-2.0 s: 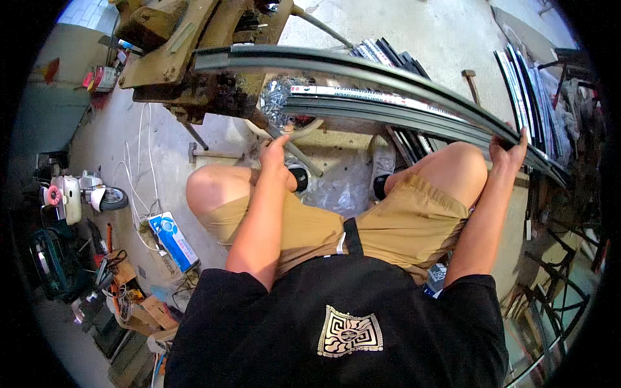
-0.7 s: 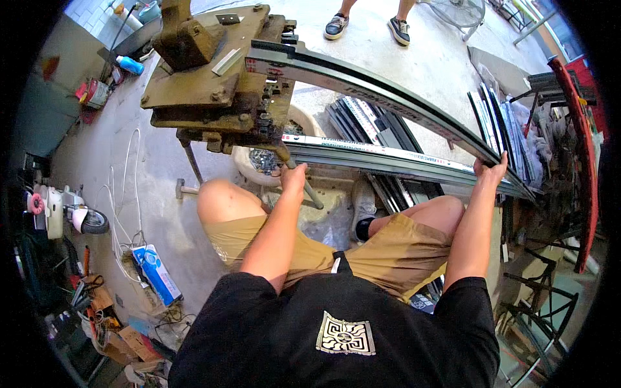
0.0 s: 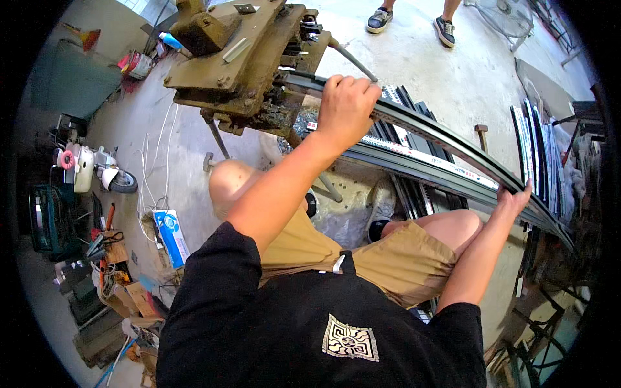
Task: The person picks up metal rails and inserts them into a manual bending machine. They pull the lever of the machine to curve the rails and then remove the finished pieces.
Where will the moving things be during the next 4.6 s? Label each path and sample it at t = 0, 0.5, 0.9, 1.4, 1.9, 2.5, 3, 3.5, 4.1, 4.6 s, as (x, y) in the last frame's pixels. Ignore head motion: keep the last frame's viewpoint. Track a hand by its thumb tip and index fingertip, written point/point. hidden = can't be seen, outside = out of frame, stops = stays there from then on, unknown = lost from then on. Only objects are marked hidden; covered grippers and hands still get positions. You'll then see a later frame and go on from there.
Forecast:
dark metal rail with white printed film: (432, 131) (430, 144) (428, 137) (424, 138) (421, 133) (420, 129) (424, 135) (429, 138) (471, 164) (502, 172)
left hand: (374, 109)/(374, 92) (355, 120)/(361, 106) (348, 118)/(354, 101) (370, 123)/(376, 108) (364, 119)/(372, 105) (363, 116)/(369, 103) (361, 113)/(364, 107) (361, 115)/(365, 105) (357, 120)/(362, 101) (348, 111)/(358, 93)
right hand: (529, 172)/(520, 168) (535, 191)/(525, 186) (537, 188)/(527, 182) (528, 183)/(521, 178) (526, 174)/(520, 171) (527, 169)/(521, 167) (526, 172)/(520, 168) (524, 172)/(517, 170) (516, 170)/(507, 171) (529, 170)/(518, 167)

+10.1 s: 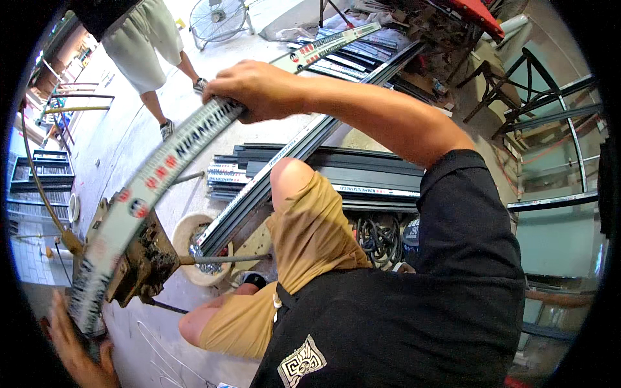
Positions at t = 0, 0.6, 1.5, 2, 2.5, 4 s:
dark metal rail with white printed film: (213, 118) (258, 92) (290, 87) (286, 89) (278, 121) (262, 137)
dark metal rail with white printed film: (299, 142) (299, 142) (299, 142) (299, 142) (299, 142) (250, 180)
right hand: (237, 112)/(209, 99) (300, 108)/(311, 85) (315, 60)/(313, 63) (299, 86)/(298, 87) (273, 128)/(272, 131) (265, 162)/(280, 158)

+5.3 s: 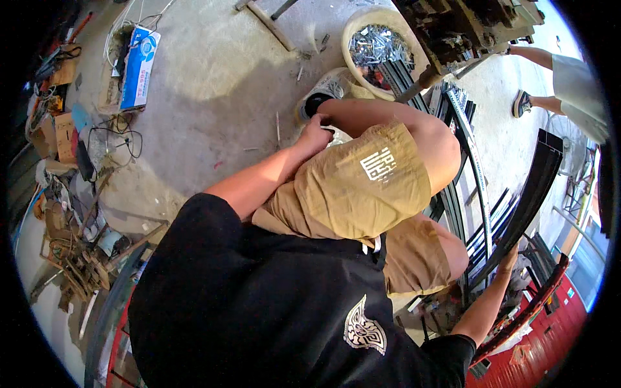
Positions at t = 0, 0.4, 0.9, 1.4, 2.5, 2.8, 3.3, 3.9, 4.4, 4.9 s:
dark metal rail with white printed film: (524, 213) (517, 209) (499, 203) (481, 196) (495, 213) (514, 260) (515, 281) (487, 204) (498, 174) (497, 162)
left hand: (328, 130)/(325, 116) (328, 117)/(332, 104) (315, 111)/(312, 100) (316, 106)/(322, 103) (451, 84)/(458, 69) (530, 154)/(523, 146) (530, 82)/(535, 87) (526, 165)/(523, 161) (525, 121)/(515, 124) (524, 112)/(514, 113)
right hand: (518, 234)/(507, 227) (518, 235)/(503, 230) (512, 222)/(496, 222) (503, 222)/(488, 229) (513, 219)/(493, 220) (518, 229)/(501, 228) (499, 267)/(501, 251) (488, 288)/(492, 274) (498, 270)/(499, 261) (503, 259)/(502, 249)

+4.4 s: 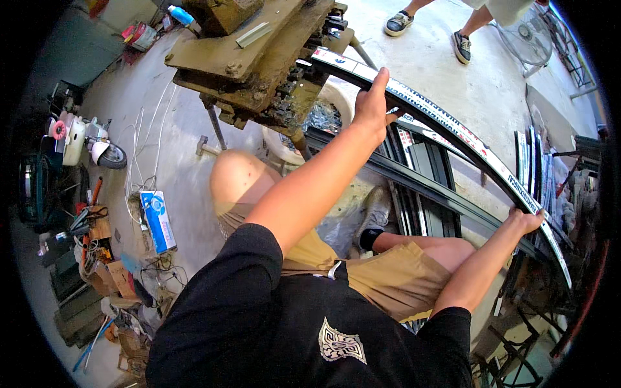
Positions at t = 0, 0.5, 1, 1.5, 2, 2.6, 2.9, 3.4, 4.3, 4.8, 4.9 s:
dark metal rail with white printed film: (451, 126) (442, 117) (441, 109) (442, 110) (446, 117) (449, 117) (452, 139) (444, 149) (440, 144) (434, 137) (433, 134)
left hand: (383, 67)/(390, 79) (373, 63)/(380, 71) (356, 53)/(369, 62) (367, 56)/(379, 64) (367, 56)/(377, 64) (373, 58)/(384, 67) (397, 91)/(408, 101) (385, 98)/(396, 106) (369, 89)/(382, 98) (366, 86)/(378, 95) (361, 83)/(373, 92)
right hand: (544, 206)/(539, 195) (542, 190)/(535, 181) (538, 177)/(532, 165) (533, 175)/(528, 167) (530, 172)/(525, 164) (532, 174)/(528, 166) (539, 204)/(536, 195) (534, 213)/(533, 205) (527, 202)/(525, 194) (527, 199)/(524, 192) (527, 196)/(525, 189)

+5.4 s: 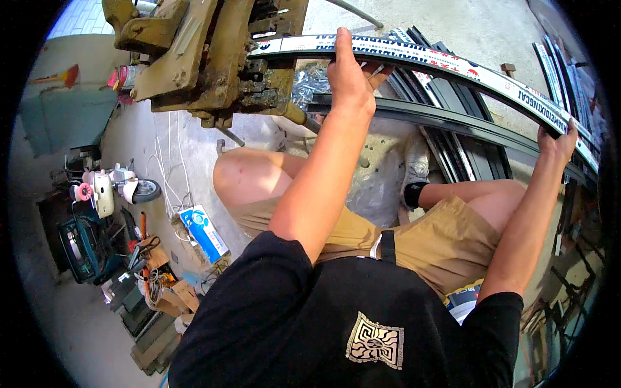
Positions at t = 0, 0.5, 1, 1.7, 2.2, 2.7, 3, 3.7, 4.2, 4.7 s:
dark metal rail with white printed film: (450, 65) (449, 68) (450, 70) (449, 67) (451, 64) (452, 69) (450, 65) (493, 101) (477, 112) (473, 103)
left hand: (341, 29)/(364, 37) (340, 31)/(363, 38) (342, 32)/(362, 39) (367, 48)/(376, 68) (385, 20)/(368, 18) (379, 23)/(367, 27) (381, 22)/(369, 24) (461, 100)/(436, 67) (420, 108)/(423, 80) (411, 90)/(411, 72)
right hand: (568, 116)/(562, 109) (564, 118)/(558, 108) (564, 118)/(559, 109) (564, 115)/(559, 108) (579, 125)/(573, 117) (578, 129)/(570, 116) (578, 126)/(570, 110) (595, 180)/(587, 157) (586, 177)/(579, 170) (586, 177)/(580, 170)

